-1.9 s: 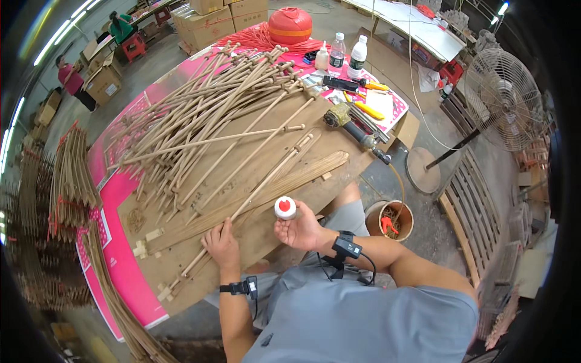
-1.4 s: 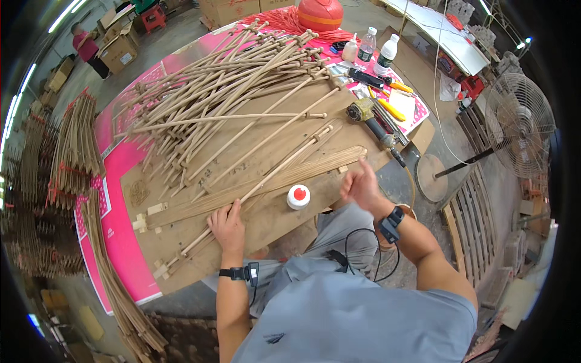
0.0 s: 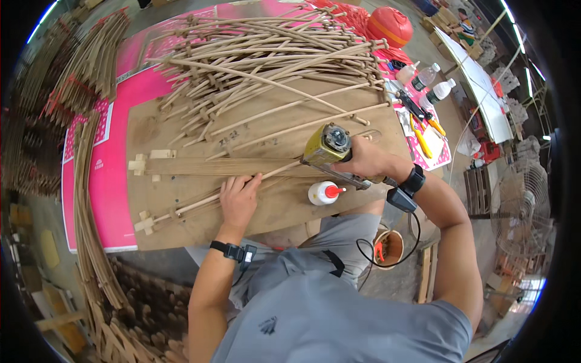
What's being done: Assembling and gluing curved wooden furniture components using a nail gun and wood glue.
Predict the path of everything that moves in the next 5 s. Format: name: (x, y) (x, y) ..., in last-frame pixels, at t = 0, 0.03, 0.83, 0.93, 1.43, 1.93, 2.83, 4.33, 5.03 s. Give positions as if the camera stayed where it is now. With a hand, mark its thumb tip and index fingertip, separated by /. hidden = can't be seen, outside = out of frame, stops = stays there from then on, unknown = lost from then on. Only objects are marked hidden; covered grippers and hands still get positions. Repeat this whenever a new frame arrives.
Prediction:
yellow pneumatic nail gun: (334, 152) (331, 152) (324, 154) (324, 152) (316, 154) (313, 155) (308, 153) (392, 134) (410, 155)
curved wooden slat with attached rod: (265, 178) (263, 179) (264, 179) (263, 179) (261, 178) (261, 178) (260, 179) (265, 175) (278, 168)
right hand: (334, 167)/(334, 157) (332, 168)/(334, 159) (325, 168)/(327, 158) (326, 168)/(327, 157) (321, 169)/(325, 158) (318, 172)/(322, 161) (314, 171)/(316, 159) (394, 153)/(394, 140) (389, 171)/(397, 153)

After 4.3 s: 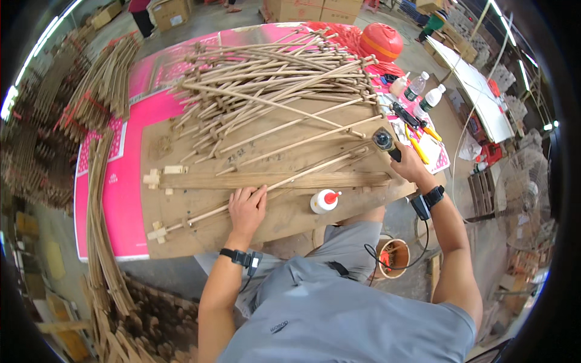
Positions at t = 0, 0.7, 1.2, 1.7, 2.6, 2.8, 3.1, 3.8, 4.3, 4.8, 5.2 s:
yellow pneumatic nail gun: (389, 144) (408, 163) stops
curved wooden slat with attached rod: (272, 188) (287, 180) stops
wooden rod with ring and knob: (300, 144) (305, 139) (316, 149) (299, 183) (286, 179) (286, 178) (284, 166) (279, 143) stops
wooden rod with ring and knob: (274, 103) (274, 103) (274, 103) (274, 103) (274, 103) (274, 103) (274, 103) (277, 112) (270, 109) (288, 167) (283, 178)
left hand: (266, 196)/(266, 190) (265, 161)/(260, 150) (249, 170)/(247, 166) (228, 194)/(226, 191) (266, 184)/(265, 178) (266, 183)/(266, 175) (263, 171)/(265, 165) (257, 110)/(261, 93) (251, 115)/(255, 106) (255, 169)/(255, 162) (261, 183)/(259, 177)
right hand: (392, 163)/(392, 151) (389, 181)/(396, 163) (359, 202)/(364, 183) (353, 184)/(353, 176) (350, 184)/(349, 173) (352, 183)/(352, 172) (355, 184)/(363, 168) (348, 190)/(357, 172) (347, 189)/(356, 172) (365, 181)/(382, 168) (365, 182)/(365, 175)

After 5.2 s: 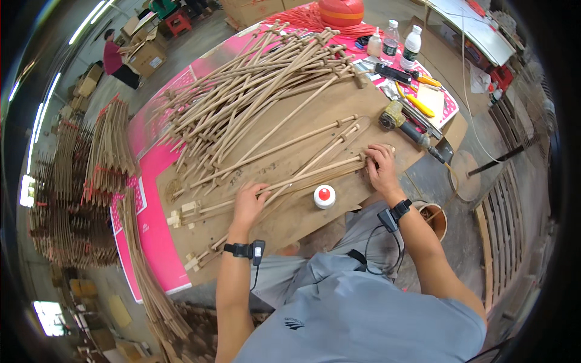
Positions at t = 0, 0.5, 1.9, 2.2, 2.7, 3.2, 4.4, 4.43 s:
white glue bottle with red nozzle: (324, 196) (324, 196) (324, 196) (324, 196) (329, 193) (408, 170) (387, 167) (387, 167)
right hand: (371, 159)/(368, 152) (374, 157)/(372, 150) (350, 200)/(334, 218) (334, 193)/(307, 223) (335, 184)/(317, 192) (396, 175)/(410, 162) (376, 174)/(390, 158) (375, 174)/(389, 158)

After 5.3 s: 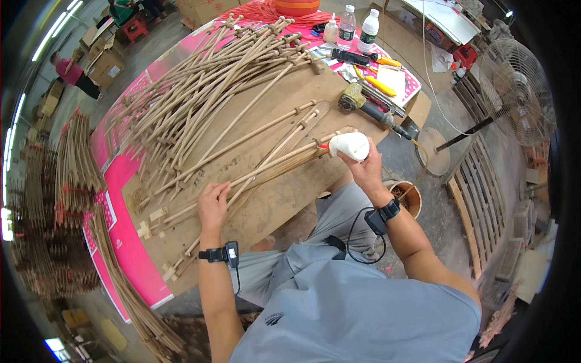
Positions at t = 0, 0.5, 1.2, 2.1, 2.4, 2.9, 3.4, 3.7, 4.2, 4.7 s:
white glue bottle with red nozzle: (349, 146) (331, 160) (278, 186) (234, 184) (179, 217) (175, 223) (174, 223) (178, 217) (293, 189) (277, 193)
wooden rod with ring and knob: (254, 173) (250, 176) (243, 178) (221, 185) (219, 184) (222, 178) (220, 178) (222, 180) (243, 173) (251, 171)
left hand: (227, 189)/(227, 185) (229, 188)/(229, 185) (233, 185)/(233, 182) (241, 179)/(240, 172) (240, 174)/(236, 169) (242, 172)/(235, 161) (239, 169)/(234, 165) (241, 176)/(236, 167) (239, 179)/(239, 174) (225, 187)/(225, 183)
right hand: (338, 154)/(351, 138) (322, 173)/(332, 149) (284, 193)/(275, 171) (247, 196)/(238, 162) (198, 215)/(179, 195) (194, 214)/(174, 206) (194, 212)/(172, 206) (197, 211)/(181, 195) (302, 172)/(291, 184) (284, 184)/(271, 204)

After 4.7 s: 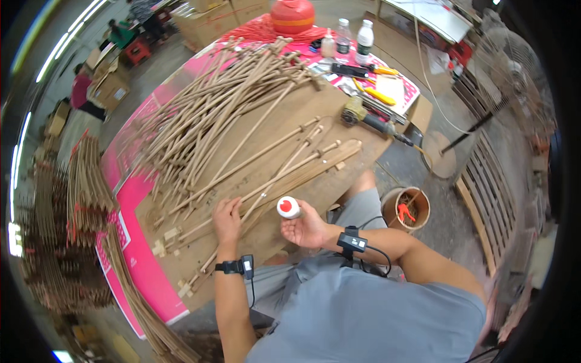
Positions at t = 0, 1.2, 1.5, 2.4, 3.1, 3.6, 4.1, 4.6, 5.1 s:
yellow pneumatic nail gun: (368, 119) (370, 120) (368, 114) (288, 164) (279, 172) (276, 173) (286, 169) (285, 171) (316, 144)
wooden rod with ring and knob: (263, 188) (259, 195) stops
left hand: (239, 204)/(238, 200) (246, 205)/(246, 201) stops
right hand: (295, 199)/(284, 219) (371, 133)/(374, 120) (373, 127)/(374, 109) (296, 175)/(289, 163) (291, 181)/(284, 171) (288, 181)/(279, 172) (295, 179)/(284, 168) (295, 181)/(288, 171) (317, 155)/(314, 138)

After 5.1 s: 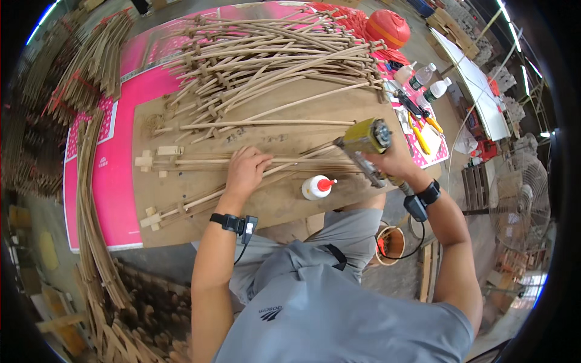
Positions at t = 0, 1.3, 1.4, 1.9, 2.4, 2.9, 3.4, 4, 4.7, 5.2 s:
white glue bottle with red nozzle: (317, 187) (317, 187) (317, 187) (317, 187) (320, 181) (330, 177) stops
yellow pneumatic nail gun: (368, 145) (409, 151) stops
curved wooden slat with attached rod: (271, 172) (319, 121) (322, 101) (268, 101) (259, 165) (262, 186) (233, 196) (184, 227) (160, 253) (161, 254)
curved wooden slat: (280, 165) (329, 145) (337, 123) (299, 115) (290, 172) (312, 204) (289, 219) (257, 255) (214, 265) (207, 259)
wooden rod with ring and knob: (280, 161) (324, 134) (328, 111) (281, 110) (270, 181) (287, 215) (263, 241) (234, 276) (200, 285) (198, 282)
left hand: (269, 163)/(270, 158) (280, 162)/(278, 133) (283, 159)/(278, 126) (250, 214)/(232, 182) (248, 254)/(232, 232) (255, 263)/(237, 241) (211, 243)/(207, 200) (175, 257)/(200, 231) (164, 261)/(175, 255) (163, 265)/(175, 256)
right hand: (363, 154)/(364, 139) (390, 185)/(399, 172) (377, 189)/(384, 177) (306, 216)/(315, 180) (310, 195)/(318, 172) (293, 260)/(281, 232) (242, 272)/(231, 258) (222, 268)/(214, 266) (188, 140)/(186, 137) (178, 136)/(176, 134)

